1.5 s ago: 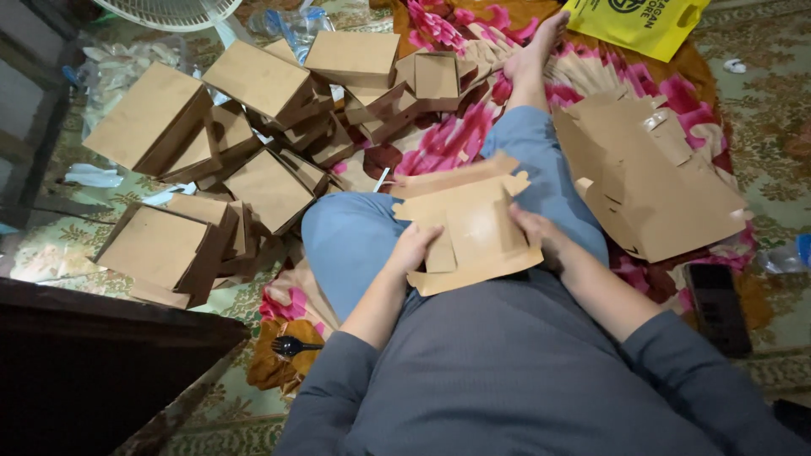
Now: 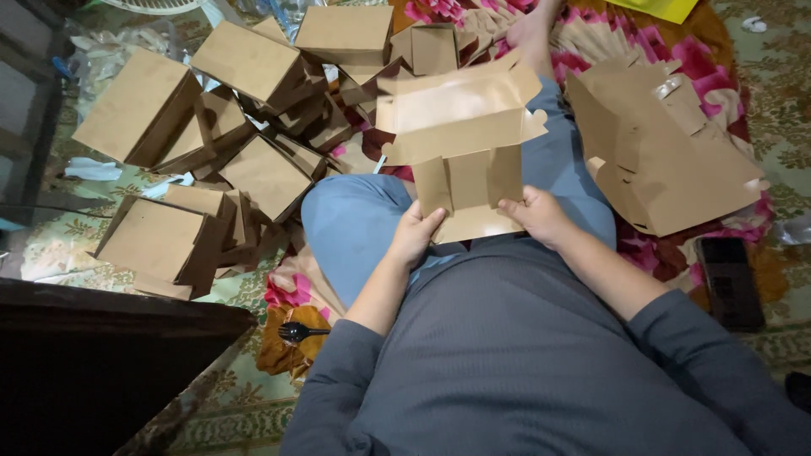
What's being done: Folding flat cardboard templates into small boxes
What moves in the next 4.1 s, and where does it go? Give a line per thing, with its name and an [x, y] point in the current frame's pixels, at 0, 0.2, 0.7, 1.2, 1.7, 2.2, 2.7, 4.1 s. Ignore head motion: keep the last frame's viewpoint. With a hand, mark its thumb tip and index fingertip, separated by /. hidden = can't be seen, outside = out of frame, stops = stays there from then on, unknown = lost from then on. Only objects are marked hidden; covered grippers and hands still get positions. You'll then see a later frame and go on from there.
brown cardboard box template: [464, 152] [467, 146] [473, 163] [492, 182] [505, 193] [498, 186] [476, 175] [496, 184]
left hand: [444, 208]/[441, 199] [440, 202]/[441, 199] [437, 205]/[445, 210] [436, 211]/[426, 179] [453, 228]/[470, 205] [461, 236]/[449, 216] [438, 203]/[429, 187] [440, 201]/[430, 181]
right hand: [507, 201]/[510, 201] [504, 197]/[504, 199] [517, 183]/[509, 186] [541, 184]/[524, 179] [544, 180]/[525, 176] [554, 164]/[529, 171] [524, 186]/[515, 184] [563, 174]/[578, 164]

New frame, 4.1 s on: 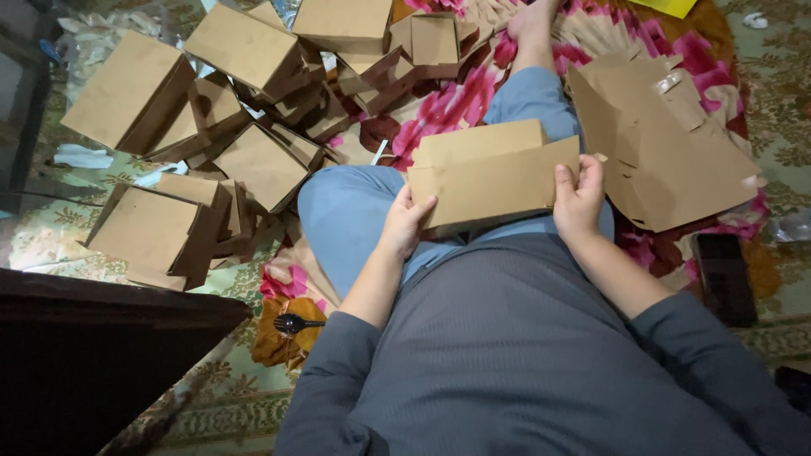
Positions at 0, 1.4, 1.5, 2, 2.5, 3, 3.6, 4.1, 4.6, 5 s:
brown cardboard box template: [494, 177] [476, 175] [477, 175] [477, 176] [467, 166] [465, 158] [481, 170] [471, 173] [469, 176] [476, 170]
flat cardboard template sheet: [660, 139] [648, 99] [690, 94] [647, 136] stops
left hand: [437, 193]/[427, 173] [424, 193]/[396, 165] [423, 193]/[396, 164] [425, 194]/[397, 164] [419, 194]/[390, 167] [427, 197]/[376, 168] [435, 195]/[435, 175] [451, 202]/[424, 170] [453, 201]/[443, 189] [439, 202]/[434, 185]
right hand: [562, 168]/[576, 158] [711, 134]/[696, 116] [702, 122]/[697, 115] [622, 187]/[617, 160] [519, 222]/[523, 217] [472, 240]/[472, 225] [540, 158]/[551, 134] [514, 178]/[513, 180] [491, 197]/[498, 180] [499, 190]/[502, 177]

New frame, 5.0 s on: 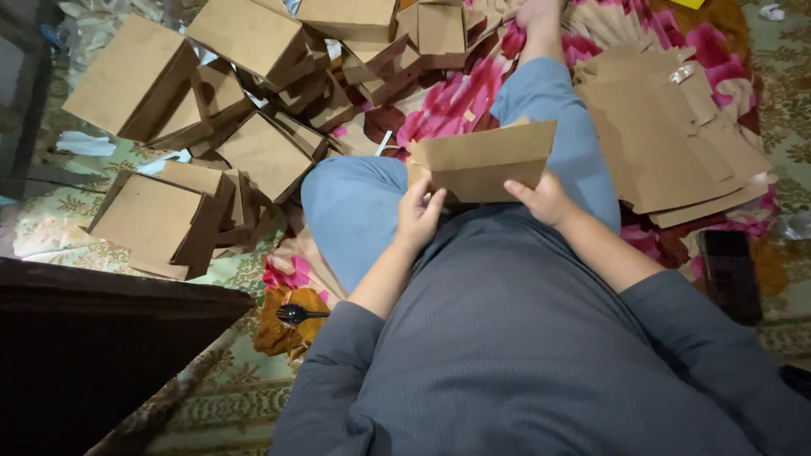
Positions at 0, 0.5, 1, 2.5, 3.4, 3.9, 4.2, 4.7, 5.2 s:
brown cardboard box template: [482, 161] [473, 163] [464, 163] [459, 160] [461, 160] [460, 167] stops
left hand: [443, 192]/[439, 175] [434, 185]/[435, 178] [432, 182]/[435, 174] [426, 182]/[428, 169] [429, 181]/[431, 175] [429, 189]/[431, 175] [435, 190]/[437, 189] stops
right hand: [505, 181]/[508, 168] [502, 173]/[504, 172] [512, 169]/[511, 151] outside outside outside [537, 48]/[587, 2] [498, 178]/[547, 128] [517, 171]/[520, 163]

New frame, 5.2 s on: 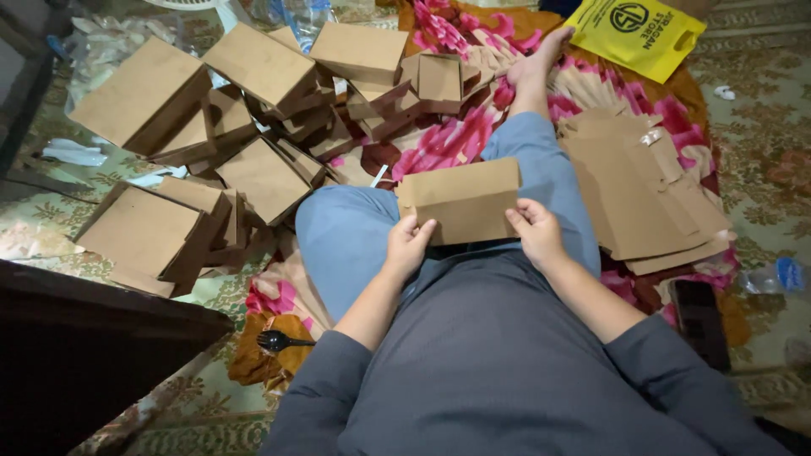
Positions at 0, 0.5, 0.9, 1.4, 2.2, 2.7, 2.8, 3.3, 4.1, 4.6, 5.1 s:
brown cardboard box template: [460, 203] [466, 205] [464, 204] [455, 206] [449, 204] [448, 207] [448, 204] [451, 200] [451, 200] [444, 210] [445, 211]
left hand: [434, 219]/[435, 221] [432, 222]/[424, 231] [428, 220]/[399, 196] [425, 219]/[427, 218] [431, 220]/[432, 206] [453, 239]/[459, 227] [450, 236]/[455, 221] [442, 227]/[418, 224] [422, 214]/[410, 215] [412, 212]/[406, 214] [417, 218]/[411, 218]
right hand: [507, 209]/[510, 202] [502, 216]/[535, 182] [511, 211]/[511, 218] [509, 214]/[512, 230] [494, 222]/[494, 215] [489, 227]/[494, 221] [489, 226]/[495, 222] [495, 219]/[509, 215] [515, 209]/[529, 228] [482, 254]/[479, 216] [485, 263]/[481, 240]

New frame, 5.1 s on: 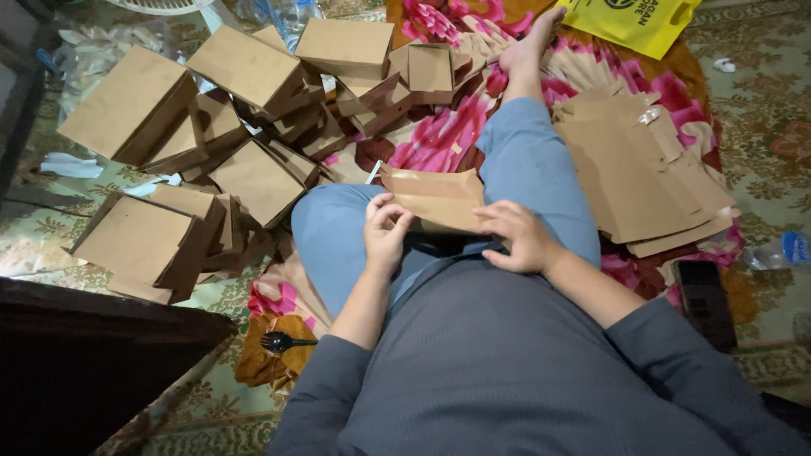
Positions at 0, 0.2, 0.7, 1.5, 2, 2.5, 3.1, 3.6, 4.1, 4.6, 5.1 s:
brown cardboard box template: [438, 203] [438, 202] [450, 199] [441, 194] [449, 199] [441, 194] [441, 192] [437, 189] [448, 188] stops
left hand: [411, 212]/[405, 212] [411, 215]/[405, 214] [413, 214]/[402, 198] [456, 230]/[454, 224] [464, 220]/[460, 216] [461, 225]/[464, 218] [453, 215]/[451, 210] [458, 223]/[454, 215] [461, 226]/[456, 221] [467, 234]/[459, 230] [466, 232]/[459, 227]
right hand: [482, 254]/[476, 230] [481, 241]/[480, 222] [507, 200]/[514, 200] [501, 211]/[513, 185] [489, 220]/[489, 219] [460, 226]/[458, 214] [464, 233]/[462, 230] [468, 221]/[471, 224] [472, 220]/[479, 221] [468, 222]/[475, 218] [474, 221]/[482, 219]

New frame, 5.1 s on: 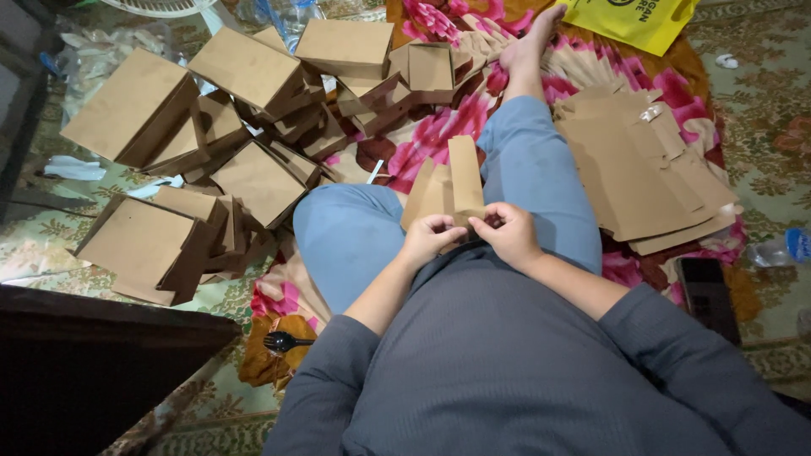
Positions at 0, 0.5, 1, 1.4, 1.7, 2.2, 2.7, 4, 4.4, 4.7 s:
left hand: [466, 231]/[459, 226] [462, 230]/[456, 219] [459, 227]/[456, 218] [454, 221]/[449, 216] [426, 203]/[425, 204] [424, 202]/[421, 202] [463, 227]/[464, 223] [438, 210]/[440, 201] stops
right hand: [474, 220]/[482, 217] [469, 220]/[479, 219] [469, 222]/[480, 223] [471, 216]/[476, 214] [468, 220]/[473, 211] [464, 226]/[462, 218] [462, 230]/[458, 217] [460, 240]/[464, 207] [458, 246]/[458, 216] [460, 243]/[459, 229]

